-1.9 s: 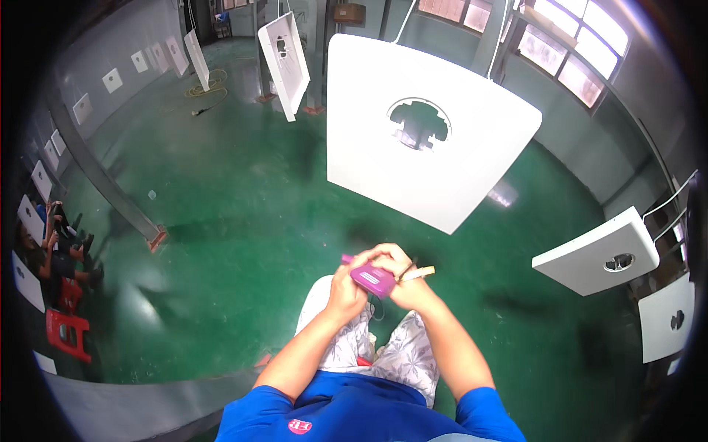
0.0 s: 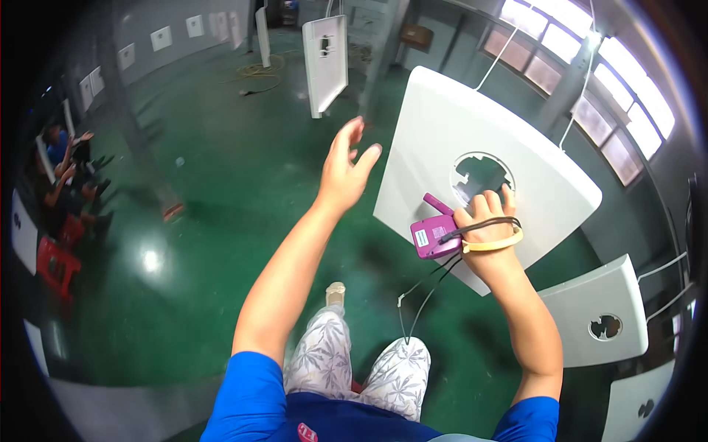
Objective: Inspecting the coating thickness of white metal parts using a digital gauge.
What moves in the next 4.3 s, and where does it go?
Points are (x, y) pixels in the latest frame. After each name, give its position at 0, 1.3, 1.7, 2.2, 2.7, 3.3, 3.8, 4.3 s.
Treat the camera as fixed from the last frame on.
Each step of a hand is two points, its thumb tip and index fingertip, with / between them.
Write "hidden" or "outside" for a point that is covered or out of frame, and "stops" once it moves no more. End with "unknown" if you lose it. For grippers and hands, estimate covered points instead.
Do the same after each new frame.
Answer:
purple digital thickness gauge: (435, 235) (407, 235) (406, 210) (401, 203) (397, 209) (490, 297) (511, 278) (488, 295)
white metal panel with round cutout: (476, 180) (418, 170) (422, 149) (421, 139) (422, 130) (458, 108) (503, 133) (503, 133)
white metal panel with round cutout: (594, 317) (594, 317) (594, 317) (594, 317) (594, 317) (594, 317) (605, 277) (622, 307)
left hand: (371, 152)/(355, 124) (359, 109)/(355, 90) (353, 102)/(350, 75) (340, 84)/(348, 73) (329, 77)/(341, 67) (295, 71)/(294, 63) (285, 92)/(281, 85) (519, 198)/(537, 170)
right hand: (466, 223)/(466, 220) (402, 227)/(409, 212) (405, 204)/(408, 192) (401, 197)/(404, 186) (400, 200)/(404, 188) (499, 283)/(506, 275) (528, 283)/(534, 275) (511, 290)/(515, 285)

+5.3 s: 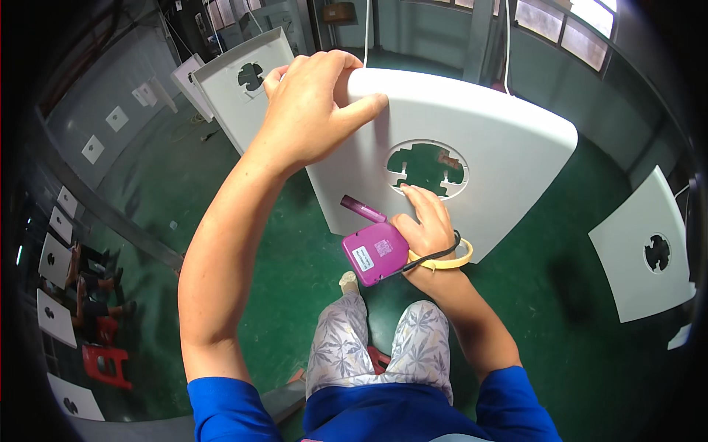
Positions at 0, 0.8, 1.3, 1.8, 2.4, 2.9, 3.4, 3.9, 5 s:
purple digital thickness gauge: (375, 252) (377, 245) (375, 243) (380, 240) (381, 245) (410, 205) (458, 178) (511, 184) (468, 259)
white metal panel with round cutout: (434, 166) (427, 158) (426, 155) (424, 153) (419, 158) (386, 154) (374, 146) (385, 144) (381, 116)
left hand: (375, 103)/(353, 68) (364, 100)/(347, 67) (358, 93)/(340, 66) (362, 94)/(341, 68) (356, 98)/(331, 67) (259, 162)/(281, 168) (350, 230)/(341, 216) (307, 214)/(311, 196) (392, 233)/(389, 215)
right hand: (392, 234)/(401, 221) (390, 228)/(399, 216) (393, 225)/(398, 213) (396, 221)/(401, 210) (395, 227)/(399, 215) (403, 205)/(401, 195) (427, 182)/(420, 175) (492, 179)/(482, 174) (436, 257)/(426, 254)

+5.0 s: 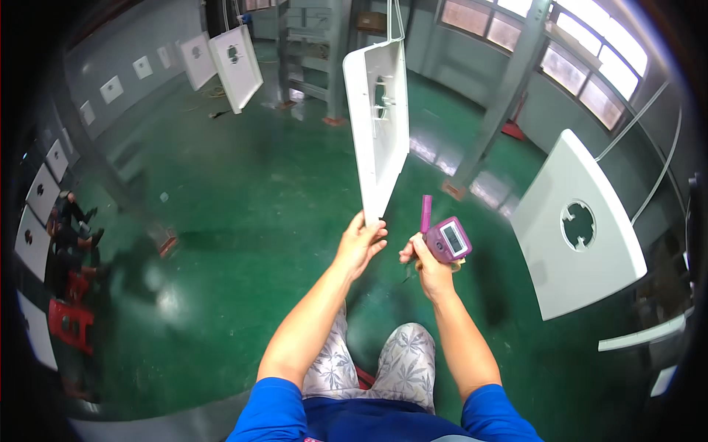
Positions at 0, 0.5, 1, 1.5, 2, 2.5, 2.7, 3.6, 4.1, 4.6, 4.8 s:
purple digital thickness gauge: (447, 240) (491, 245) (474, 218) (518, 270) (521, 302) (573, 321) (558, 304) (471, 357) (433, 373) stops
white metal panel with round cutout: (378, 124) (304, 82) (304, 82) (304, 82) (304, 82) (304, 82) (304, 82) hidden hidden hidden hidden
white metal panel with round cutout: (574, 227) (574, 227) (544, 201) (524, 234) (534, 257) (545, 248) (543, 247) (495, 267) stops
left hand: (380, 222)/(376, 210) (352, 320)/(353, 319) (350, 346)/(347, 347) (349, 355)/(345, 357) (348, 360)/(344, 361) (346, 363)/(342, 363) (346, 362)/(342, 362) outside outside outside outside
right hand: (419, 237)/(410, 237) (503, 244)/(506, 234) (495, 228)/(496, 218) (499, 267)/(513, 241) (511, 283)/(510, 279) (561, 302)/(554, 296) (542, 288)/(533, 285) (431, 365)/(425, 368) (417, 376)/(419, 376) stops

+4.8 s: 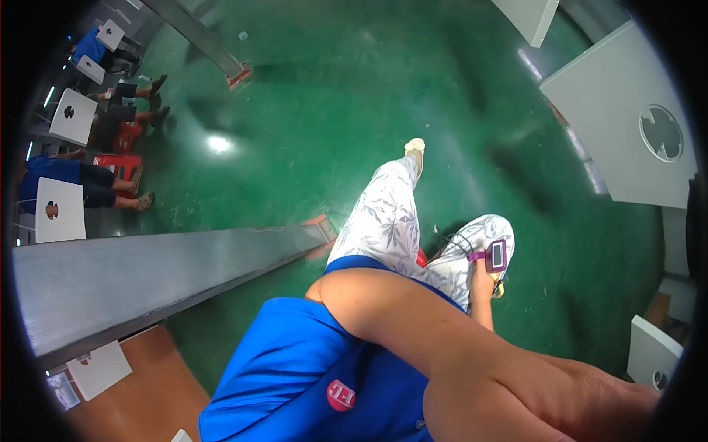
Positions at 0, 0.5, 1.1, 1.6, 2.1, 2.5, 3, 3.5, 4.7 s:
purple digital thickness gauge: (496, 255) (471, 240) (443, 223) (434, 231) (433, 234) (433, 231) (433, 232) (436, 235) (444, 234)
left hand: outside (559, 289)/(572, 285) (431, 232)/(431, 230) (428, 229)/(426, 229) (420, 229)/(420, 228) (422, 225)/(426, 221) (423, 226)/(428, 220) (426, 242)/(426, 238) (416, 232)/(419, 236)
right hand: (482, 251)/(482, 252) (471, 256)/(473, 254) (435, 235)/(434, 243) (427, 243)/(433, 240) (429, 247)/(429, 246) (426, 248)/(427, 242) (426, 249)/(430, 244) (425, 250)/(428, 245) (430, 248)/(432, 252)

